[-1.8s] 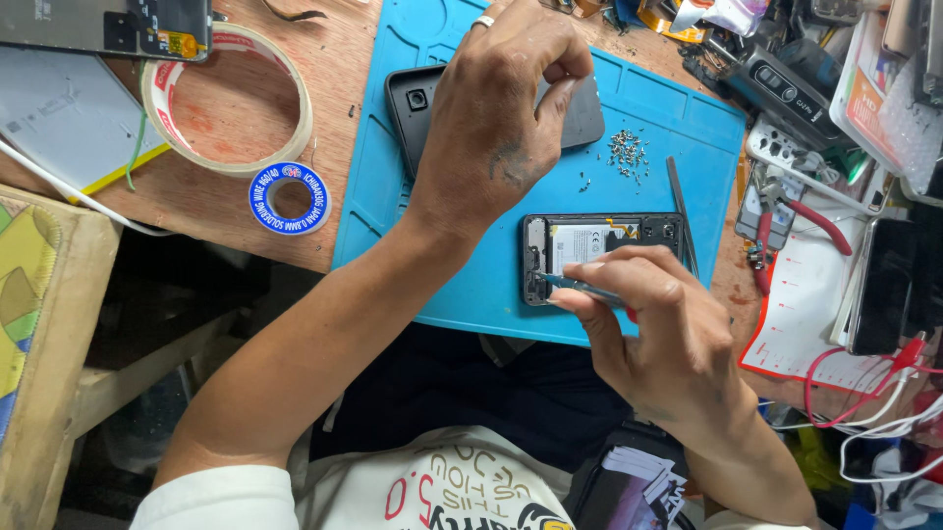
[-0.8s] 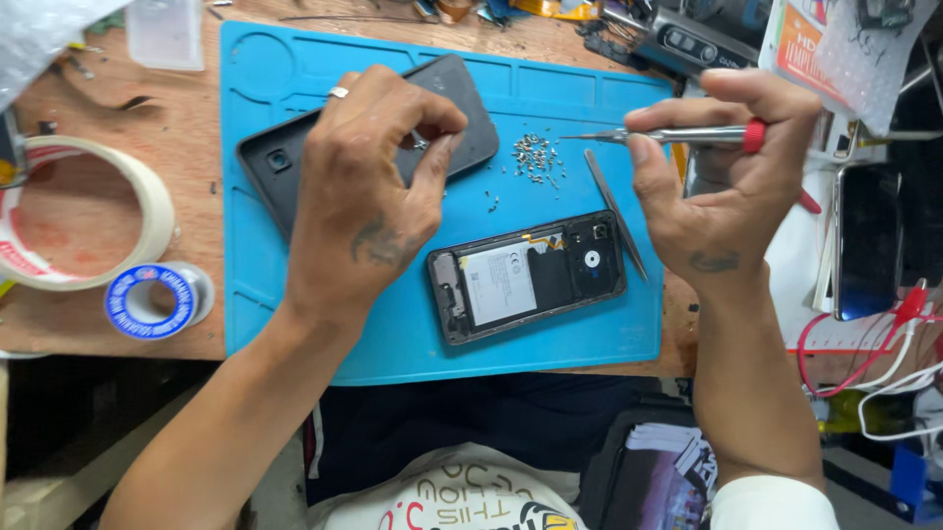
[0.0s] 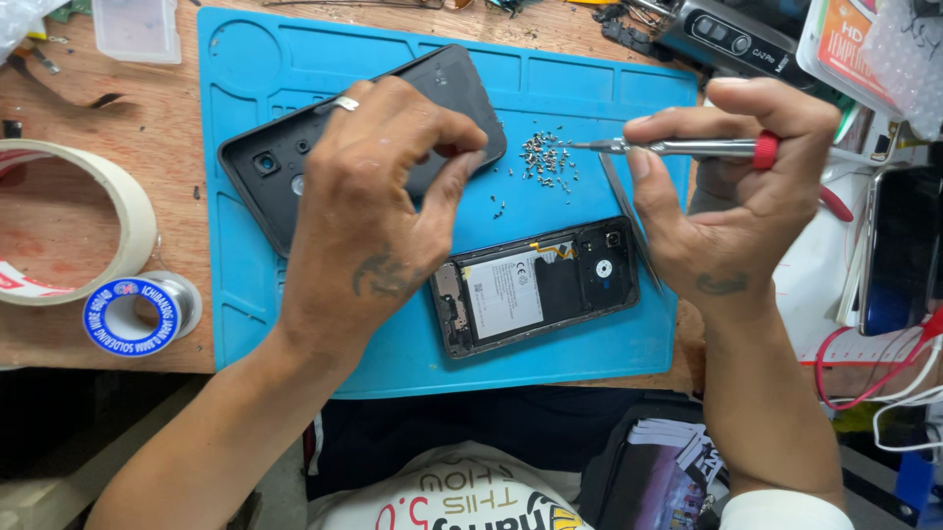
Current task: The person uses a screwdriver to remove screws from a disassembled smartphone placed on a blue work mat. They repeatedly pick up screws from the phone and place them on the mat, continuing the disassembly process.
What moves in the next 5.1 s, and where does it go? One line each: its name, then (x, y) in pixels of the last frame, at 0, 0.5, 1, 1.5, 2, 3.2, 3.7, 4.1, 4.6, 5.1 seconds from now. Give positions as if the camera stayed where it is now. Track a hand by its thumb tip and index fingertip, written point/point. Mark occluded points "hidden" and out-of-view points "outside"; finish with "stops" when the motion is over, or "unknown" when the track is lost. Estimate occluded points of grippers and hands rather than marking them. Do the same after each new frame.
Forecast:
silver precision screwdriver with red cap: (681, 147) (655, 164) (680, 166) (702, 193) (680, 199) (673, 189) (666, 177) (585, 322) (533, 366) (453, 372)
tiny metal screw: hidden hidden hidden (542, 198) (524, 191) (522, 189) (542, 205) (459, 321) (441, 350) hidden
left hand: (480, 159)/(470, 155) (513, 197)/(502, 191) (509, 187)/(490, 186) (517, 179)/(517, 194) (519, 183)/(513, 198) (509, 177)/(517, 199) (432, 102)/(462, 129) (401, 95)/(435, 120) stops
right hand: (638, 156)/(726, 111) (621, 173)/(705, 119) (636, 179)/(726, 129) (669, 198)/(776, 160) (645, 203)/(756, 164) (648, 196)/(747, 153) (663, 178)/(719, 124) (556, 327)/(631, 285) (513, 360)/(550, 335) (480, 384)/(464, 372)

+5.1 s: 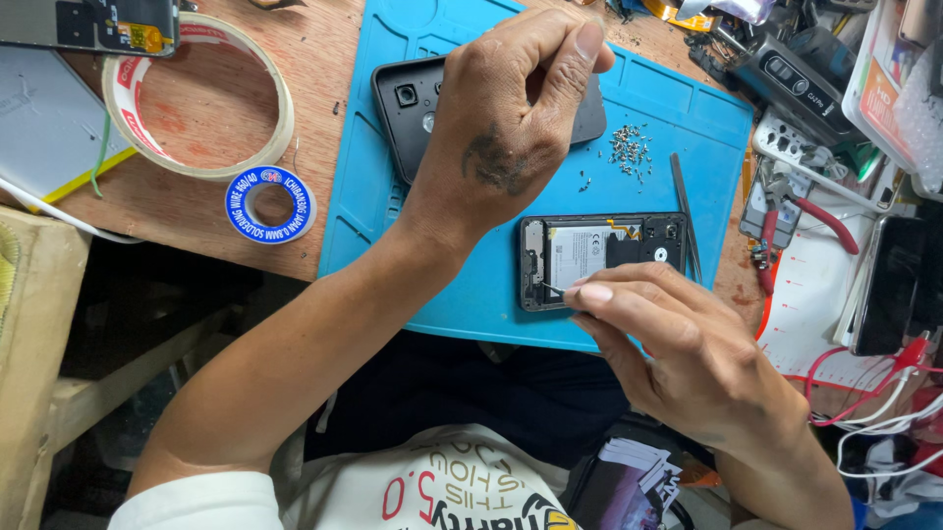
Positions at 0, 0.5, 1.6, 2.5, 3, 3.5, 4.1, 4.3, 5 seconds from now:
silver precision screwdriver with red cap: (569, 293) (594, 301) (601, 300) (596, 301) (606, 304) (610, 304) (605, 301) (612, 302) (682, 268)
left hand: (599, 30)/(598, 67) (600, 23)/(598, 61) (591, 24)/(598, 59) (587, 16)/(595, 55) (589, 13)/(600, 55) (588, 19)/(598, 63) (585, 19)/(593, 62) (586, 19)/(591, 67) (624, 67)/(615, 95)
right hand: (575, 318)/(606, 279) (579, 308)/(606, 274) (565, 308)/(611, 271) (570, 303)/(615, 284) (575, 300)/(625, 285) (576, 310)/(631, 286) (563, 328)/(638, 270) (586, 309)/(632, 273) (649, 273)/(725, 216)

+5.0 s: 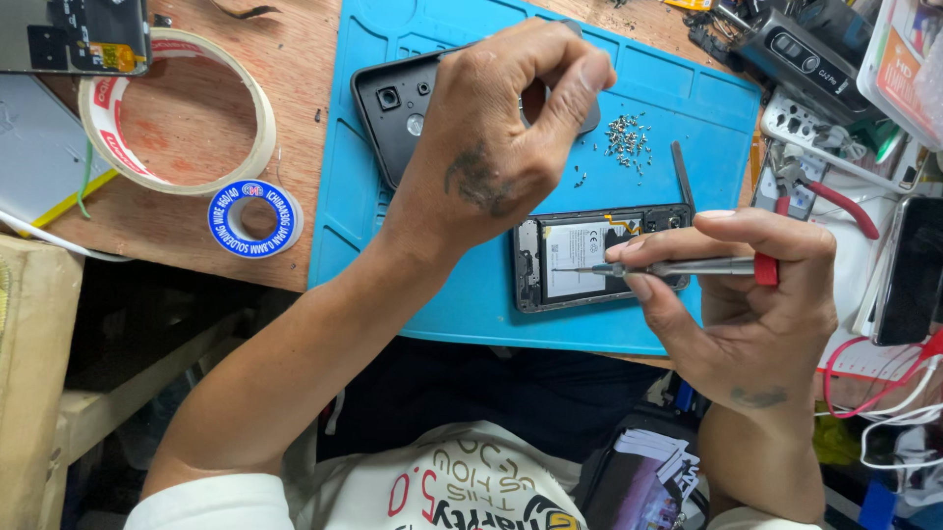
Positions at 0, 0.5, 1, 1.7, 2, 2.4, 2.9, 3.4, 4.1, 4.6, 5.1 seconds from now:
silver precision screwdriver with red cap: (678, 268) (742, 175) (787, 168) (765, 166) (748, 167) (745, 163) (737, 164) (747, 176) (773, 178) (746, 168) (744, 166)
left hand: (608, 63)/(602, 91) (601, 207)/(598, 168) (610, 181)/(599, 168) (600, 162)/(606, 157) (605, 164)/(601, 162) (603, 161)/(601, 161) (605, 166)/(603, 159) (618, 188)/(613, 163) (617, 177)/(605, 171) (604, 173)/(593, 170) (607, 176)/(593, 173)
right hand: (645, 272)/(721, 213) (724, 177)/(800, 129) (752, 165)/(847, 133) (720, 165)/(813, 135) (706, 163)/(791, 137) (703, 162)/(791, 128) (697, 166)/(782, 131) (712, 175)/(803, 142) (735, 175)/(832, 154) (706, 163)/(794, 138) (701, 164)/(790, 136)

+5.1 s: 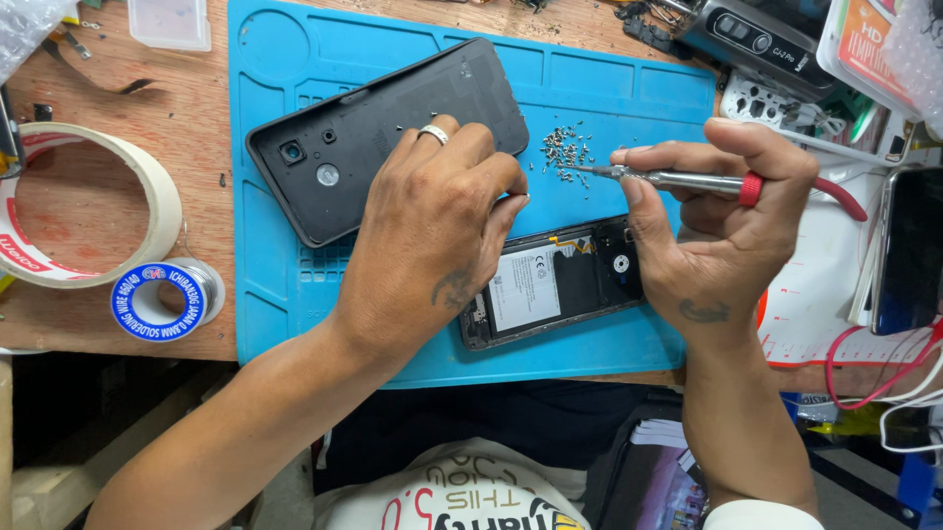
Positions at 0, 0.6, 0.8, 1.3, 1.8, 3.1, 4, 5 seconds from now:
silver precision screwdriver with red cap: (672, 178) (686, 198) (693, 199) (688, 206) (696, 225) (596, 340) (582, 347) (562, 361)
tiny metal screw: hidden (549, 201) (549, 201) (548, 205) (551, 211) (479, 329) (476, 325) (474, 333)
left hand: (526, 204)/(510, 202) (544, 210)/(530, 204) (541, 211)/(532, 204) (543, 214)/(533, 208) (518, 188)/(515, 171) (506, 150)/(491, 155) stops
right hand: (630, 176)/(713, 144) (650, 200)/(747, 160) (656, 200)/(759, 159) (649, 203)/(753, 169) (653, 222)/(768, 197) (560, 339)/(639, 291) (553, 339)/(618, 312) (538, 346)/(573, 334)

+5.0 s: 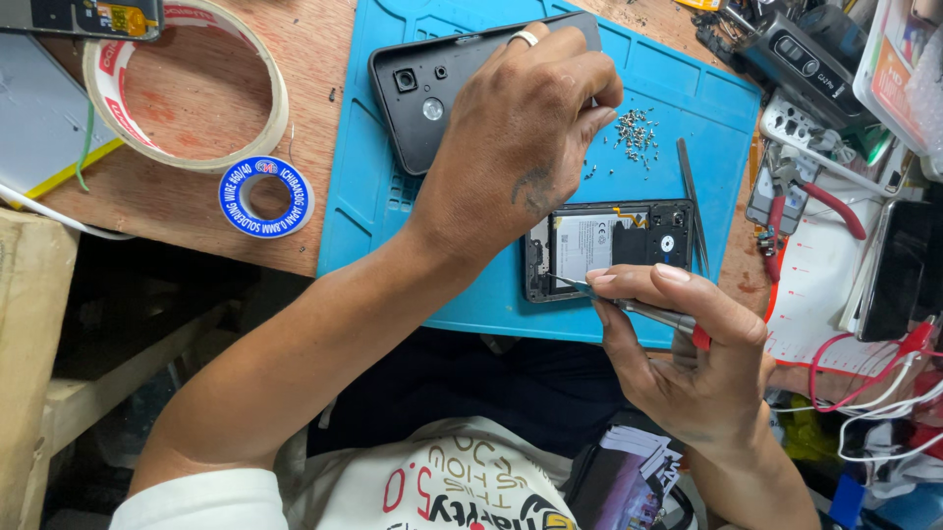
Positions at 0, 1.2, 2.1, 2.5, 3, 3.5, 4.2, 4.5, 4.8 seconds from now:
silver precision screwdriver with red cap: (637, 306) (620, 292) (582, 288) (620, 297) (631, 296) (618, 297) (622, 306) (767, 263) (763, 152)
right hand: (600, 299)/(667, 271) (584, 302)/(646, 267) (568, 305)/(622, 284) (586, 292)/(645, 272) (597, 294)/(668, 274) (581, 310)/(641, 279) (588, 305)/(647, 290) (693, 265)/(818, 238) (724, 158)/(831, 135)

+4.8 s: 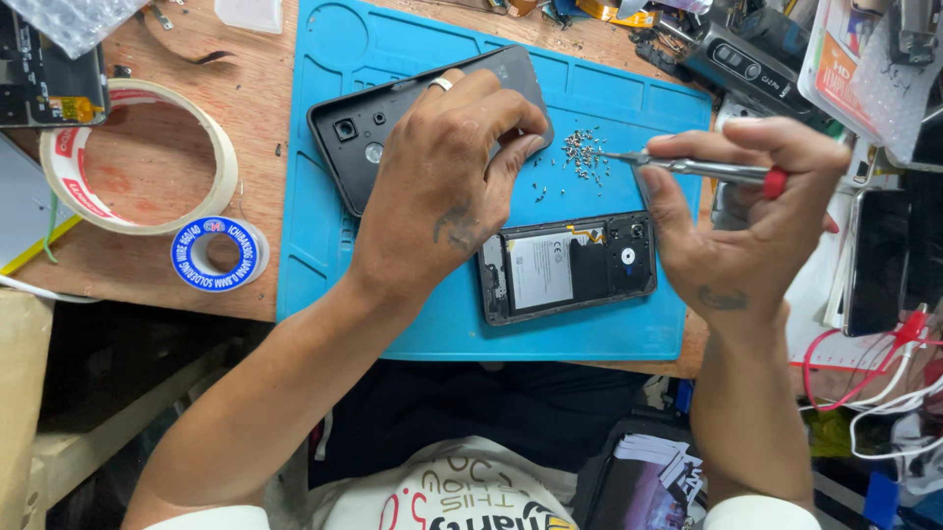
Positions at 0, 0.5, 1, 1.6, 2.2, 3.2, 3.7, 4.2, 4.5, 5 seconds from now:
silver precision screwdriver with red cap: (693, 166) (665, 160) (687, 162) (692, 177) (698, 182) (612, 344) (591, 352) (573, 344) (537, 343) (574, 338)
tiny metal screw: hidden hidden hidden (568, 174) (573, 175) (517, 327) hidden hidden hidden hidden
left hand: (538, 142)/(534, 135) (542, 144)/(545, 132) (551, 159)/(546, 145) (566, 185)/(558, 172) (573, 180)/(560, 178) (537, 124)/(528, 125) (537, 123)/(531, 124) (542, 121)/(536, 122) (539, 119)/(533, 117) (531, 122)/(528, 123)
right hand: (660, 173)/(749, 146) (631, 163)/(706, 133) (646, 163)/(737, 143) (655, 178)/(751, 153) (654, 183)/(755, 160) (578, 342)/(633, 313) (557, 347)/(598, 320) (542, 345)/(568, 306) (535, 357)/(561, 331) (545, 340)/(589, 307)

